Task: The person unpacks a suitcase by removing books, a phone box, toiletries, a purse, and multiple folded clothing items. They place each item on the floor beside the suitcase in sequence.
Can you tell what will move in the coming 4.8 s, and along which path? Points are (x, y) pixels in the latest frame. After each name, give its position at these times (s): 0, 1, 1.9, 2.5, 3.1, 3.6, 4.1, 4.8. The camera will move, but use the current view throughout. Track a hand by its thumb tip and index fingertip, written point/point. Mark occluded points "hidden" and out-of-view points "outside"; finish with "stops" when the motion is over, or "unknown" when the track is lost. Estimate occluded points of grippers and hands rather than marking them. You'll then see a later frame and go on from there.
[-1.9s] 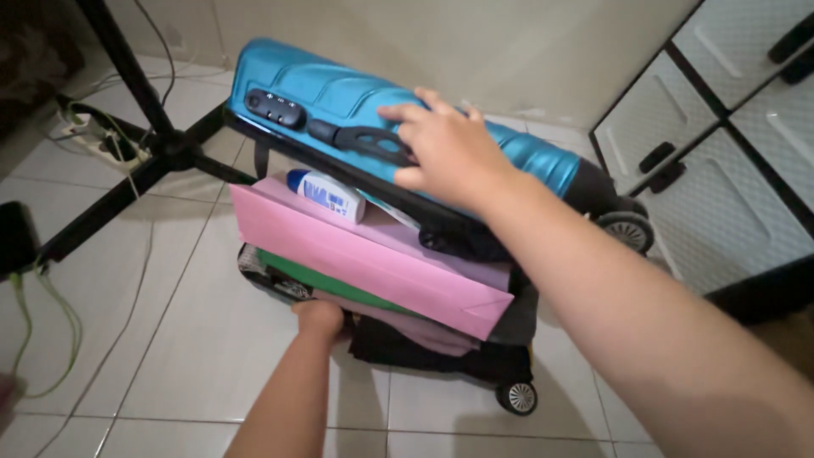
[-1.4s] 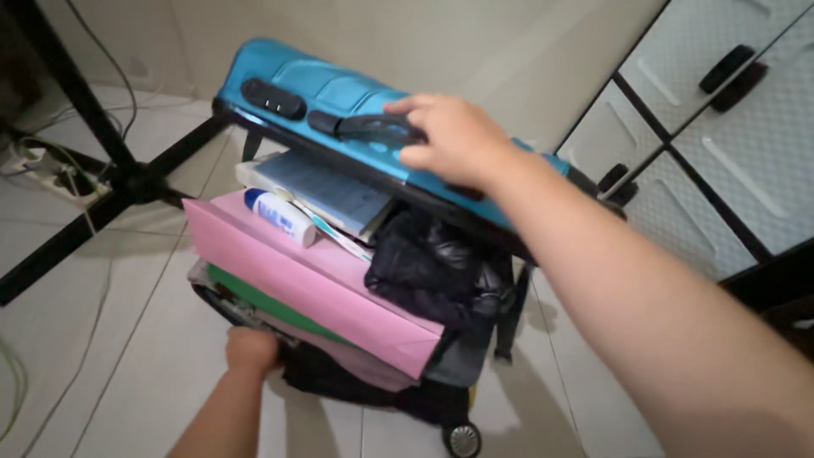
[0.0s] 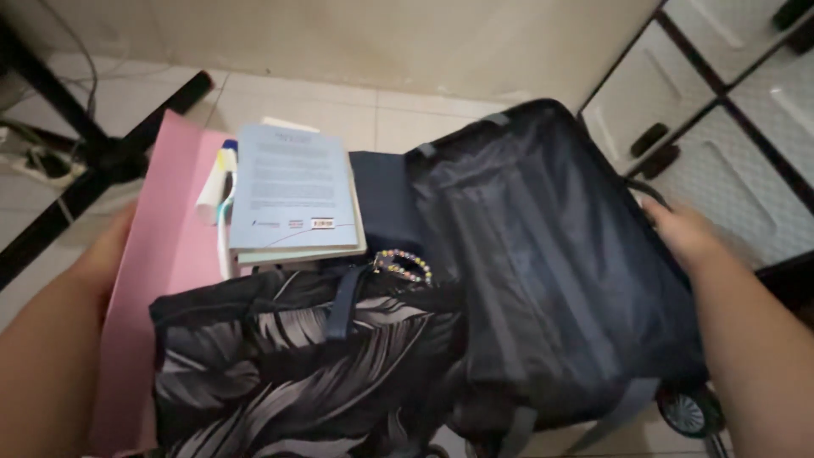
blue hard-shell suitcase: (471, 280) (461, 263) (471, 323) stops
stack of three books: (295, 193) (295, 193) (295, 193) (300, 199) (307, 194) (287, 142) (225, 176) (263, 141)
left hand: (148, 193)/(190, 213) (199, 182)/(142, 143) (178, 239)/(145, 204) (183, 286)/(138, 272) (266, 263)/(269, 231) (319, 169)/(252, 150) (231, 178)/(268, 176) (203, 184)/(242, 158)
right hand: (643, 199)/(635, 215) (617, 241)/(641, 222) (371, 226)/(378, 196) (349, 230)/(365, 223) (352, 235)/(354, 243) (325, 203)/(354, 187) (197, 328)/(215, 237) (352, 136)/(373, 118)

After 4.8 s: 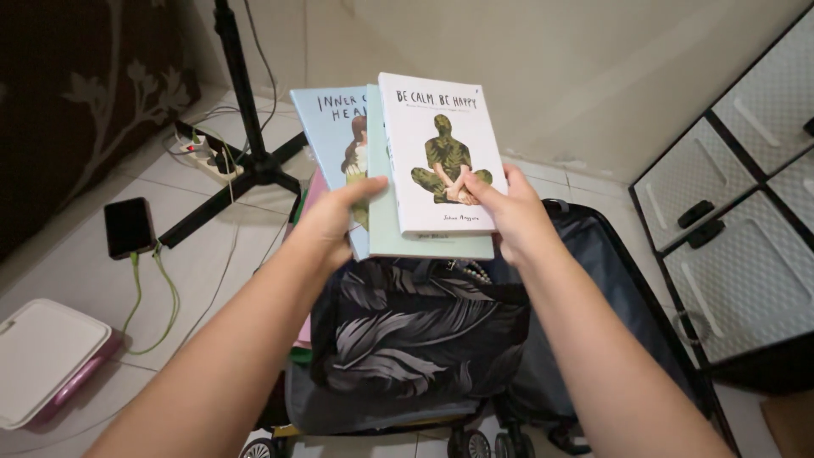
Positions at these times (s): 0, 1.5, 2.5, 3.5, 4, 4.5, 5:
stack of three books: (413, 165) (399, 163) (384, 148) (224, 181) (123, 299) (44, 368) (42, 378)
left hand: (382, 183)/(396, 173) (379, 191)/(368, 160) (318, 140)/(330, 141) (121, 179)/(184, 177) (13, 309)/(52, 313) outside outside
right hand: (469, 172)/(477, 164) (439, 189)/(433, 180) (451, 177)/(453, 158) (221, 208)/(222, 193) (99, 306)/(125, 278) (34, 346)/(61, 321) (34, 352)/(64, 325)

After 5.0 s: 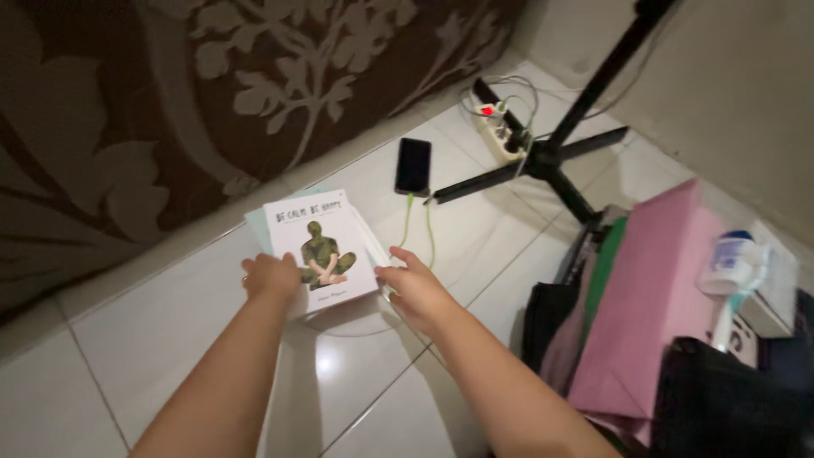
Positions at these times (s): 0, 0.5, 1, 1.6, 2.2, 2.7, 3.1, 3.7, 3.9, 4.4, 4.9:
stack of three books: (318, 251) (303, 243) stops
white phone box: (772, 280) (772, 280) (772, 280) (788, 283) (802, 283) (774, 278) outside outside outside outside outside
shampoo bottle and toothbrush: (730, 265) (730, 265) (730, 265) (748, 264) (768, 265) (751, 256) (748, 283) (785, 269) outside outside (781, 210)
left hand: (290, 255)/(267, 265) (482, 219)/(471, 192) (798, 315)/(783, 270) (777, 306)/(736, 262) (798, 301)/(756, 253) (778, 279)/(747, 243) (766, 293)/(741, 248) (765, 287)/(755, 253) outside outside (805, 211)/outside
right hand: (379, 270)/(391, 250) (727, 308)/(680, 266) outside outside (802, 310)/outside (789, 302)/outside outside outside outside outside outside

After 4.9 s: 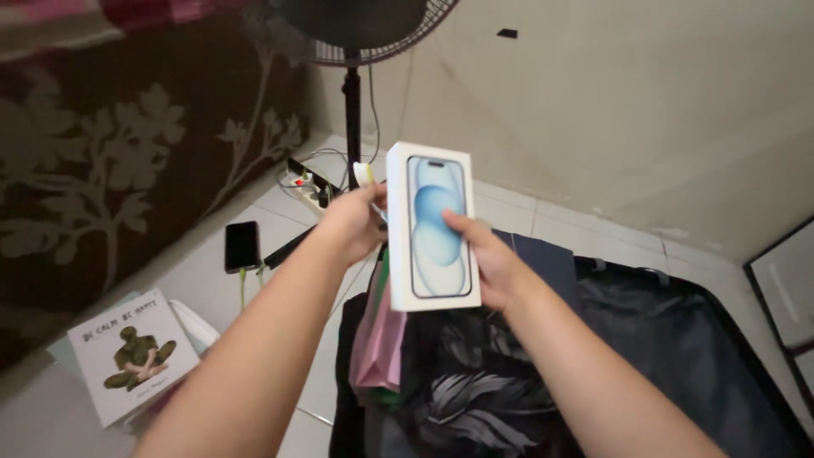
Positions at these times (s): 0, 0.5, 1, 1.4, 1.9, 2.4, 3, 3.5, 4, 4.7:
white phone box: (432, 226) (380, 231) (254, 263) (167, 322) (140, 358) (137, 342) stops
shampoo bottle and toothbrush: (370, 188) (310, 191) (169, 294) (93, 349) (56, 392) (4, 410) (15, 452) (39, 440) stops
left hand: (379, 184)/(396, 188) (340, 197)/(386, 215) (221, 262)/(253, 270) (69, 324)/(77, 337) (41, 371)/(29, 382) outside (10, 450)/outside (46, 362)/(27, 349) (395, 229)/(404, 212) (527, 270)/(497, 273)
right hand: (450, 212)/(420, 222) (383, 220)/(356, 230) (244, 247)/(225, 258) (133, 311)/(145, 308) (126, 381)/(160, 345) (138, 395)/(135, 371) (122, 396)/(104, 359) (236, 319)/(205, 274) (587, 283)/(592, 264) (574, 287)/(586, 300)

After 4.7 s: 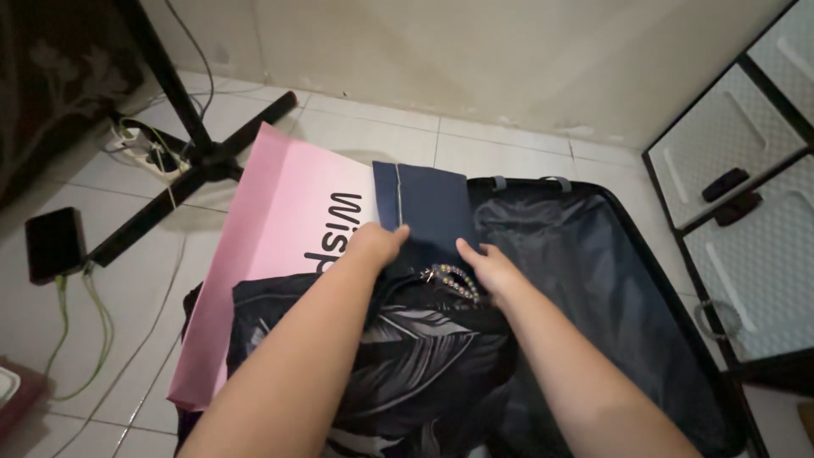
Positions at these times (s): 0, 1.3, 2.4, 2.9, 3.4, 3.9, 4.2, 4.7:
navy purse with beaded strap: (424, 219) (34, 160) (67, 333) (65, 347) stops
black leaf-print garment: (394, 369) (394, 369) (394, 369) (394, 369) (350, 374) (372, 373) stops
left hand: (407, 230)/(378, 237) outside/(27, 187) (31, 336)/outside (45, 283)/(38, 264) (266, 252)/(266, 236) (352, 379)/(336, 274) (329, 378)/(323, 285) (339, 362)/(326, 296)
right hand: (458, 242)/(478, 248) (68, 207)/(134, 152) (77, 333)/(108, 343) (10, 297)/(67, 254) (401, 401)/(370, 293) (414, 380)/(386, 288) (411, 380)/(388, 291) (404, 371)/(407, 319)

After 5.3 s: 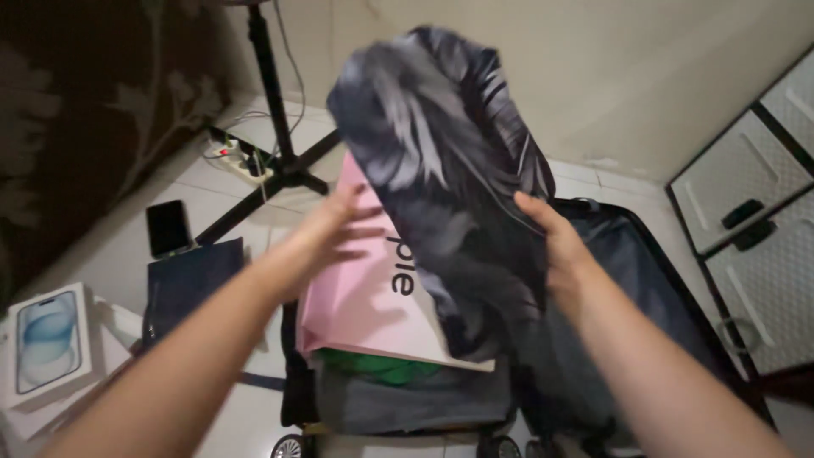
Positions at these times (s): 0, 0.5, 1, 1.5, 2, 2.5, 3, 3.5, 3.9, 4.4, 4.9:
black leaf-print garment: (452, 184) (303, 155) outside outside outside hidden hidden hidden hidden hidden hidden
pink and white Wispie paper bag: (382, 274) (382, 274) (382, 274) (382, 274) (382, 274) (388, 238) (391, 217) (288, 129) (26, 109) hidden hidden
left hand: (352, 181)/(362, 185) (235, 123)/(244, 100) outside outside outside (364, 228)/(341, 222) (311, 252)/(309, 253) (327, 222)/(343, 248) (296, 158)/(290, 179) (210, 183)/(243, 154) (142, 137)/(163, 111)
right hand: (519, 200)/(486, 210) (359, 200)/(353, 185) outside/(20, 299) outside (12, 348)/(41, 325) (499, 245)/(509, 238) (465, 249)/(474, 235) (404, 168)/(390, 133) (375, 232)/(370, 172) (401, 265)/(344, 256) (394, 302)/(369, 290)

